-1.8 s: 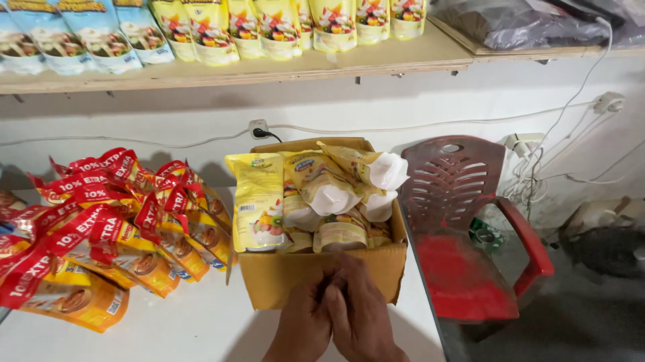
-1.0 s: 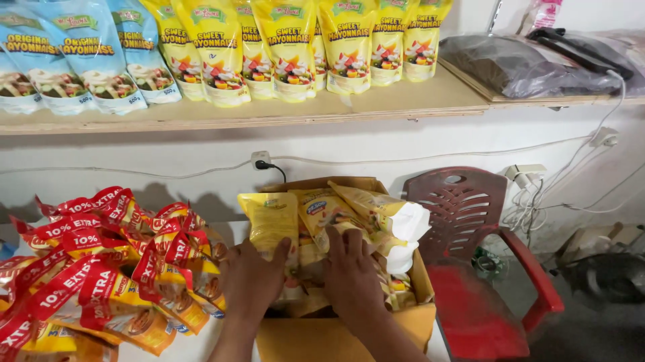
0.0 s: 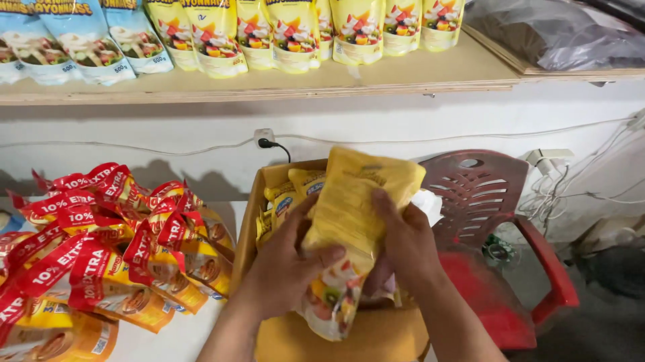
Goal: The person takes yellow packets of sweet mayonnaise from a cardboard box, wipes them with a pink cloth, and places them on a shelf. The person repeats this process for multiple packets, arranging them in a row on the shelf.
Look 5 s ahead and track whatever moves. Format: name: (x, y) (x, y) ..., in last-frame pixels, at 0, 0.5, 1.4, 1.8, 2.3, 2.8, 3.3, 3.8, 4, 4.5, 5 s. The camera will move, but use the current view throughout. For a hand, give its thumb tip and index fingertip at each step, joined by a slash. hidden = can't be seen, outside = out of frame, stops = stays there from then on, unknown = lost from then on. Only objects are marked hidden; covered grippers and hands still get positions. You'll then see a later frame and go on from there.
yellow sweet mayonnaise packet: (351, 236) (345, 225) (335, 233) (332, 250) (335, 238) (331, 246) (330, 249) (322, 258) (319, 248) (308, 254) (303, 247)
pink cloth: (381, 279) (412, 163) (329, 190) (303, 178) (344, 167) (305, 182) (290, 183) (270, 199) (291, 190) (272, 192) (332, 168)
left hand: (337, 244)/(325, 204) (324, 183)/(339, 183) (311, 166)/(336, 173) (297, 180)/(314, 176) (285, 168)/(312, 156) (286, 171)/(320, 169) (278, 170)/(313, 167) (275, 176)/(308, 167) (269, 178)/(298, 167) (256, 182)/(293, 172) (230, 181)/(273, 165)
right hand: (379, 198)/(365, 205) (390, 153)/(396, 129) (336, 198)/(328, 180) (318, 179)/(315, 152) (352, 161)/(360, 162) (306, 184)/(304, 173) (311, 168)/(312, 154) (283, 180)/(284, 172) (299, 180)/(309, 178) (271, 190)/(277, 174) (310, 175)/(318, 170)

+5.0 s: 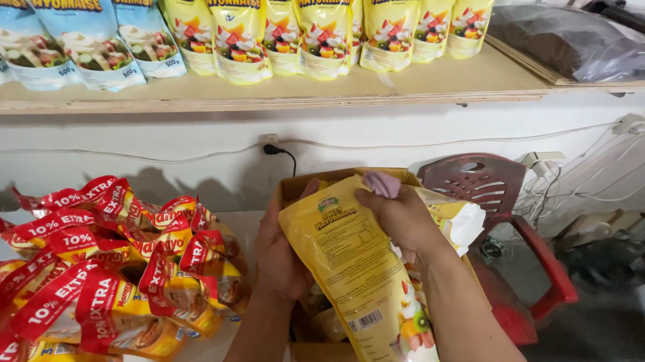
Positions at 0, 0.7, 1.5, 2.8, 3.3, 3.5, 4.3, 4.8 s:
pink cloth: (381, 184) (366, 169) (350, 186) (301, 250) (314, 251) (363, 314) (417, 243) (424, 247)
left hand: (274, 202)/(318, 182) (274, 200)/(312, 183) (282, 203)/(314, 184) (279, 204)/(315, 190) (298, 210)/(324, 206) (295, 206)/(322, 200) (311, 185)/(344, 176) (326, 202)/(321, 221)
right hand: (359, 193)/(362, 185) (344, 180)/(352, 162) (343, 200)/(340, 190) (311, 251)/(306, 250) (325, 260)/(315, 247) (363, 297)/(352, 298) (405, 238)/(406, 250) (399, 236)/(408, 226)

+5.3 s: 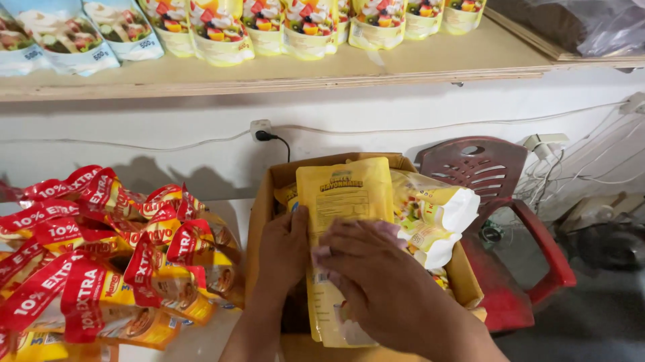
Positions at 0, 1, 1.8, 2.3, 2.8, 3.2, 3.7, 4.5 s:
yellow sweet mayonnaise packet: (349, 246) (330, 244) (324, 248) (325, 250) (319, 249) (292, 238) (285, 239) (300, 233)
pink cloth: (363, 237) (358, 236) (367, 204) (373, 238) (358, 266) (338, 249) (314, 227) (386, 278)
left hand: (303, 208)/(315, 214) (283, 208)/(307, 200) (283, 202)/(304, 194) (287, 207)/(311, 199) (273, 219)/(303, 213) (251, 216)/(286, 211) (235, 222)/(273, 212) (243, 220)/(290, 204)
right hand: (334, 276)/(321, 259) (296, 258)/(291, 252) (355, 221)/(359, 204) (358, 243)/(370, 232) (344, 279)/(351, 274) (276, 276)/(268, 262) (317, 250)/(314, 233) (389, 253)/(375, 256)

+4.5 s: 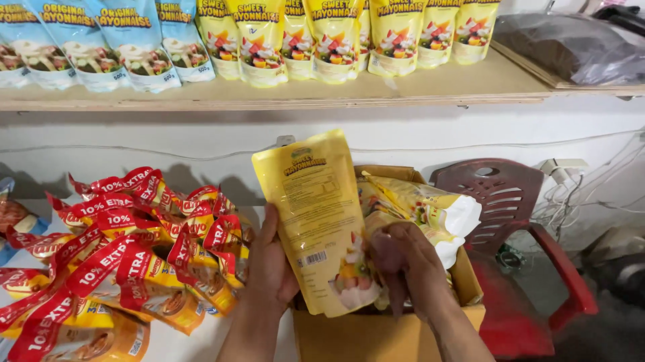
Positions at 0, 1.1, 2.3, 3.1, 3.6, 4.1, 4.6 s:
yellow sweet mayonnaise packet: (317, 223) (340, 239) (348, 246) (368, 241) (368, 244) (363, 226) (357, 236)
pink cloth: (389, 261) hidden (340, 183) (359, 129) (388, 143) (413, 164) (372, 219)
left hand: (272, 209)/(310, 199) (320, 224)/(341, 206) (300, 198)/(316, 180) (335, 205)/(341, 181) (334, 213)/(342, 180) (325, 186)/(334, 170) (347, 217)/(348, 201)
right hand: (392, 240)/(380, 243) (339, 277)/(340, 243) (355, 171)/(348, 162) (365, 117)/(363, 116) (389, 128)/(390, 124) (396, 164)/(396, 157) (389, 246)/(384, 212)

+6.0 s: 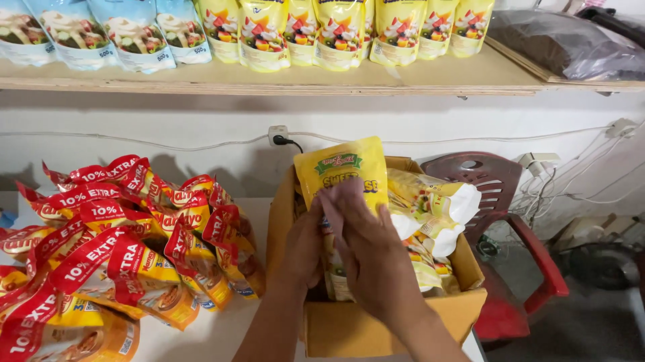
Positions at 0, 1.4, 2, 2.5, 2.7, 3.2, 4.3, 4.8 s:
yellow sweet mayonnaise packet: (345, 216) (354, 218) (367, 176) (367, 173) (362, 180) (363, 196) (393, 210) (444, 182)
pink cloth: (343, 204) (363, 319) (394, 286) (417, 271) (424, 270) (430, 273) (461, 278) (484, 272)
left hand: (316, 200)/(332, 189) (314, 194)/(332, 179) (359, 169)/(355, 164) (400, 206)/(388, 192) (395, 210)/(379, 195) (381, 204)/(370, 191) (376, 203)/(381, 202) (446, 186)/(434, 172)
right hand: (342, 249)/(338, 217) (368, 342)/(361, 325) (442, 249)/(415, 231) (441, 226)/(423, 221) (436, 225)/(424, 217) (434, 232)/(425, 227) (464, 286)/(464, 281) (456, 221)/(430, 217)

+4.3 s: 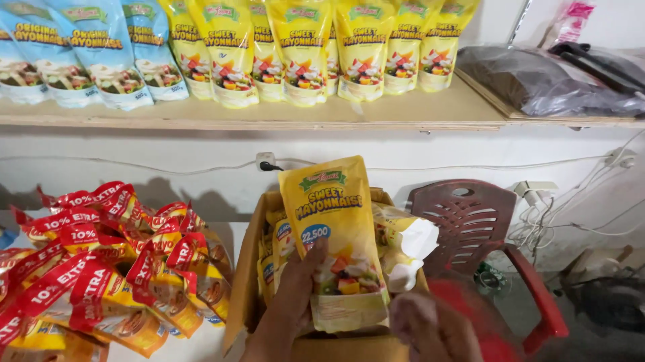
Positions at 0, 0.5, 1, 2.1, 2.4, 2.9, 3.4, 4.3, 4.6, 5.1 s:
yellow sweet mayonnaise packet: (338, 244) (377, 220) (362, 192) outside outside outside outside outside outside outside
pink cloth: (413, 317) (414, 316) (398, 265) outside outside outside outside outside outside outside
left hand: (318, 237)/(329, 235) (370, 226)/(368, 210) (359, 184)/(353, 169) outside outside outside outside outside outside outside
right hand: (414, 326)/(418, 320) (384, 261)/(371, 254) (370, 233)/(368, 217) outside outside outside outside outside outside outside

